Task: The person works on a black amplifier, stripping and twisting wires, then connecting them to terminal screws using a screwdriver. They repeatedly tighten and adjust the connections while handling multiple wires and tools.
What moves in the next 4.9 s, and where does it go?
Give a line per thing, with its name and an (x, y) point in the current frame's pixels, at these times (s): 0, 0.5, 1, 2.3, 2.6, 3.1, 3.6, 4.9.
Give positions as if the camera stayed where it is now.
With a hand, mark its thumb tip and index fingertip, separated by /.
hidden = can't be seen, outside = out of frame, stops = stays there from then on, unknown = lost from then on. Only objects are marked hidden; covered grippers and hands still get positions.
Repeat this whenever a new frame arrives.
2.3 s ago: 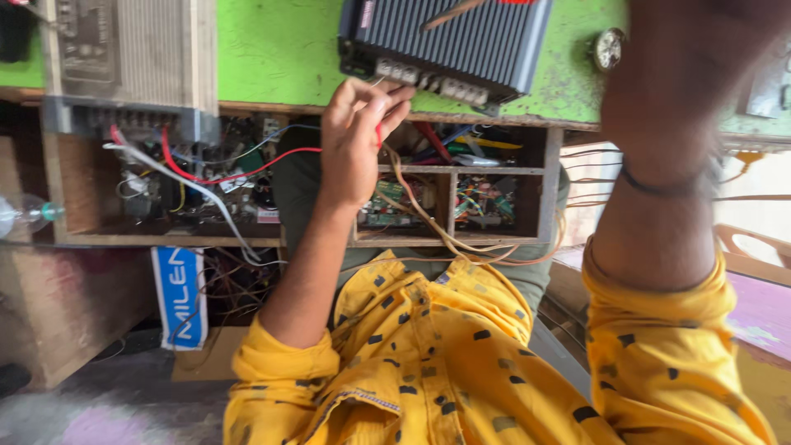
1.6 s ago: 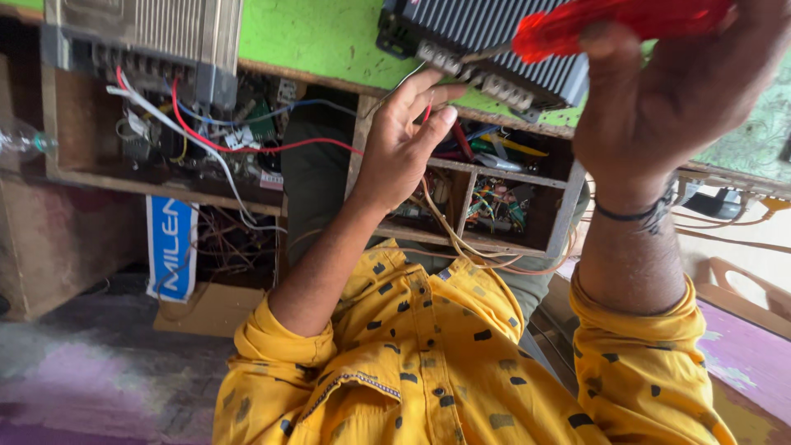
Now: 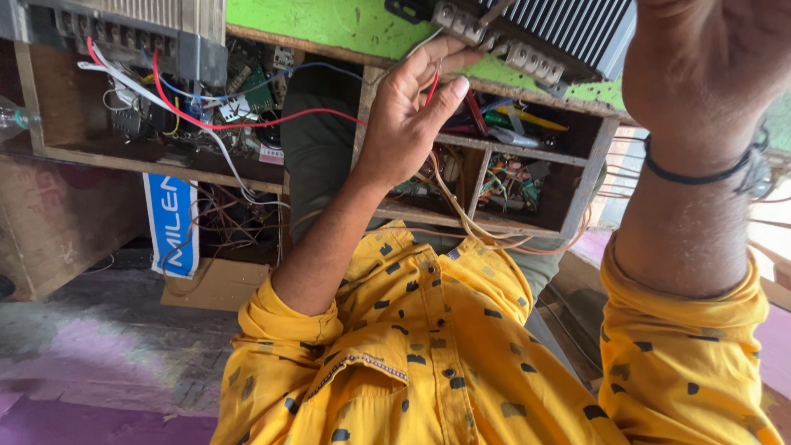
red-handled screwdriver: hidden outside hidden hidden hidden hidden hidden (751, 112)
long red wire: (278, 120) (281, 121) (242, 129) (303, 126) stops
tan twin cable: (465, 220) (465, 220) (465, 220) (489, 194) (502, 188) (502, 188) (502, 188) (495, 203)
left hand: (461, 83)/(467, 38) (460, 95)/(465, 51) (374, 197)/(372, 195) (271, 189)/(253, 173) (149, 211)/(176, 215) (273, 210)/(277, 221) (261, 193)/(259, 197) (282, 202)/(279, 204)

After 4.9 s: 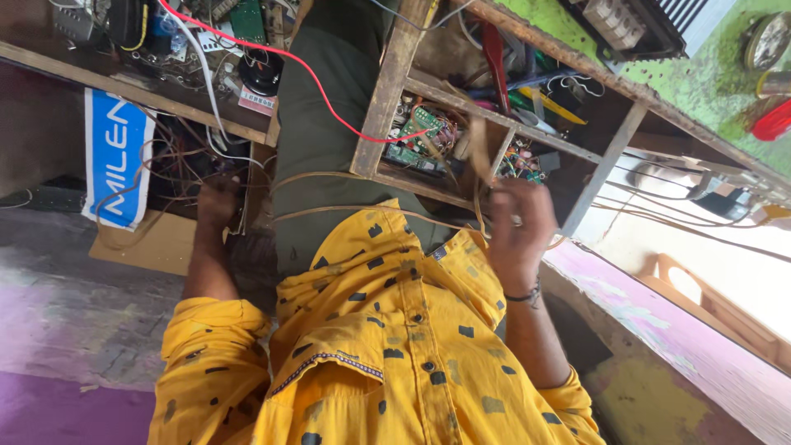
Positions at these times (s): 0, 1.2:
tan twin cable: (481, 192) (466, 211)
right hand: (503, 191)/(508, 188) (486, 221)/(494, 206)

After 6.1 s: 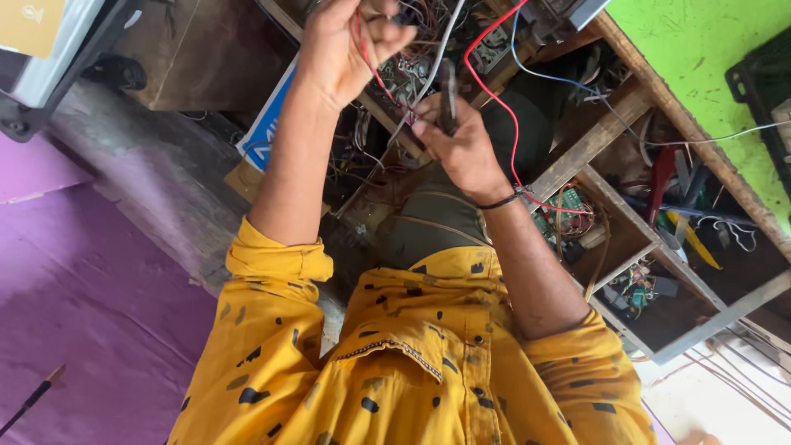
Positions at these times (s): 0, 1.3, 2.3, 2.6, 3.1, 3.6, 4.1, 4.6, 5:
wire stripper with red and blue handles: (447, 99) (491, 139) (457, 133) (578, 148) (494, 200) (456, 220) (445, 222) (441, 223) (430, 222)
short red wire piece: (374, 68) (433, 118) (417, 90) (558, 134) (474, 114) (480, 165) (471, 175) (470, 176) (427, 115)
left hand: outside (410, 109)/(426, 77) (422, 156)/(418, 129) (402, 151)/(407, 107) (427, 180)/(451, 163) (427, 198)/(467, 181) (419, 208)/(460, 190) (415, 209)/(454, 189) (387, 158)/(423, 128)
right hand: (406, 113)/(408, 99) (470, 136)/(463, 144) (437, 132)/(433, 135) (527, 146)/(518, 149) (460, 225)/(460, 186) (456, 257)/(454, 195) (439, 256)/(431, 203) (437, 249)/(427, 210) (421, 251)/(404, 216)

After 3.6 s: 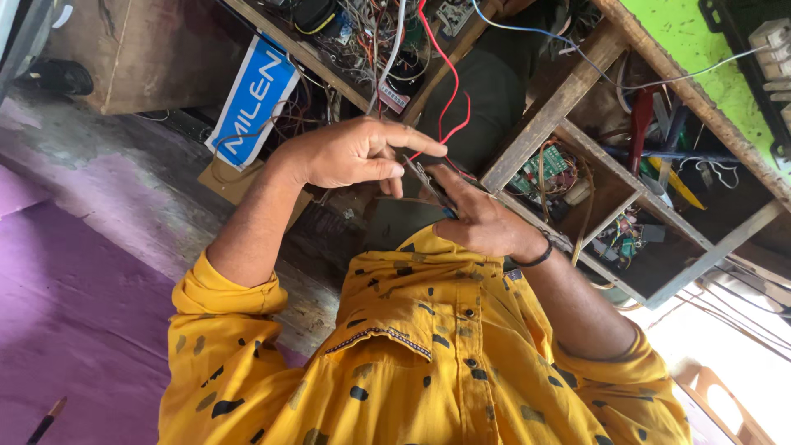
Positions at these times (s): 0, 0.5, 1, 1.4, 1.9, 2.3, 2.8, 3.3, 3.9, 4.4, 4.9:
wire stripper with red and blue handles: (435, 192) (426, 193) (421, 193) (418, 194) outside outside (790, 276) (750, 271) (730, 288) outside outside
short red wire piece: (452, 131) (444, 142) (444, 143) (390, 83) (434, 101) (663, 208) (644, 219) hidden hidden hidden hidden
left hand: (400, 172)/(440, 149) (393, 183)/(435, 159) (390, 185)/(428, 159) (353, 134)/(388, 97) (417, 127)/(416, 124) (663, 219)/(669, 199) (642, 223)/(644, 214) (627, 221)/(619, 217) (609, 218)/(607, 225) (477, 216)/(471, 212) (454, 158)/(447, 151)
right hand: (440, 230)/(430, 165) (422, 231)/(408, 177) (419, 224)/(404, 185) (401, 228)/(380, 194) (595, 279)/(593, 269) (647, 254)/(683, 225) (617, 250)/(649, 219) (601, 250)/(614, 248) (587, 273)/(584, 263) (771, 222)/outside (761, 229)/(749, 229)

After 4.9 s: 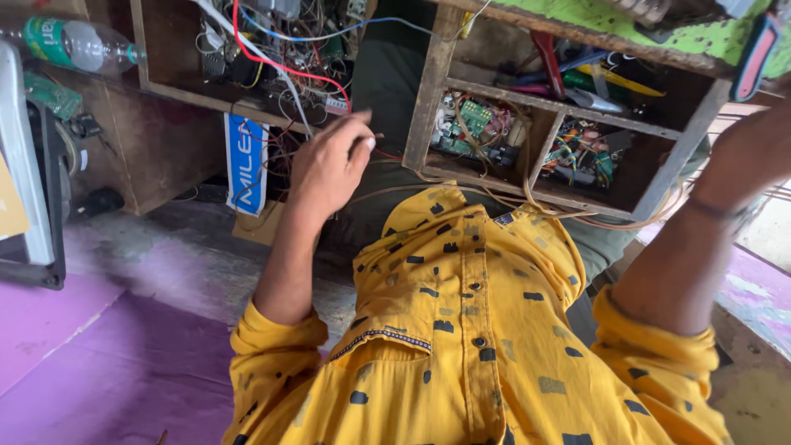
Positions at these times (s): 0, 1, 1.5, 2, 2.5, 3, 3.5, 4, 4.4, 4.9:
long red wire: (303, 74) (345, 81) (347, 72) (337, 86) (355, 50) (349, 58) (348, 61) (335, 80) (349, 44) (352, 38)
short red wire piece: hidden (482, 165) (467, 164) (452, 164) (459, 166) (466, 168) (479, 130) (494, 82) (511, 31) outside
left hand: (374, 148)/(368, 145) (464, 141)/(466, 125) (466, 156)/(471, 143) (466, 171)/(470, 164) (462, 167)/(466, 154) (453, 170)/(458, 161) (455, 177)/(460, 163) (459, 177)/(455, 168) (511, 46)/(502, 42) outside
right hand: (752, 83)/(741, 88) (510, 160)/(506, 154) (489, 167)/(484, 150) (487, 181)/(492, 157) (483, 164)/(484, 163) (470, 176)/(472, 172) (471, 178)/(478, 179) (472, 187)/(478, 185) outside outside

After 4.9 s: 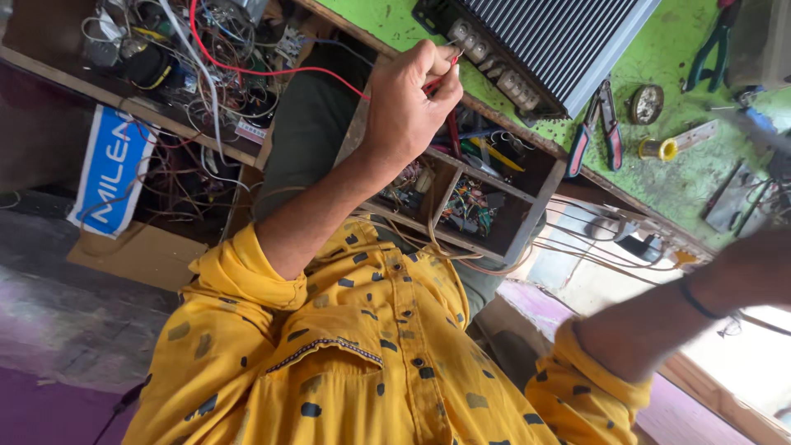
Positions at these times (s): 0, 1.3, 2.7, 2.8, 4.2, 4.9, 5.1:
red-handled screwdriver: hidden outside outside (589, 5) (608, 4) (701, 200) (718, 174)
long red wire: (297, 70) (326, 59) (318, 61) (317, 61) (311, 71) (333, 69) (308, 69)
short red wire piece: (445, 70) (469, 51) hidden hidden (458, 63) (473, 57) (461, 63)
left hand: (461, 68)/(443, 73) (472, 62)/(452, 71) (473, 52)/(458, 53) (473, 53)/(458, 57) (457, 103)/(461, 86) (484, 91)/(493, 85) (455, 81)/(449, 56)
right hand: (780, 199)/outside outside outside outside (696, 26)/(713, 27) (668, 202)/(687, 222) (641, 165)/(667, 174)

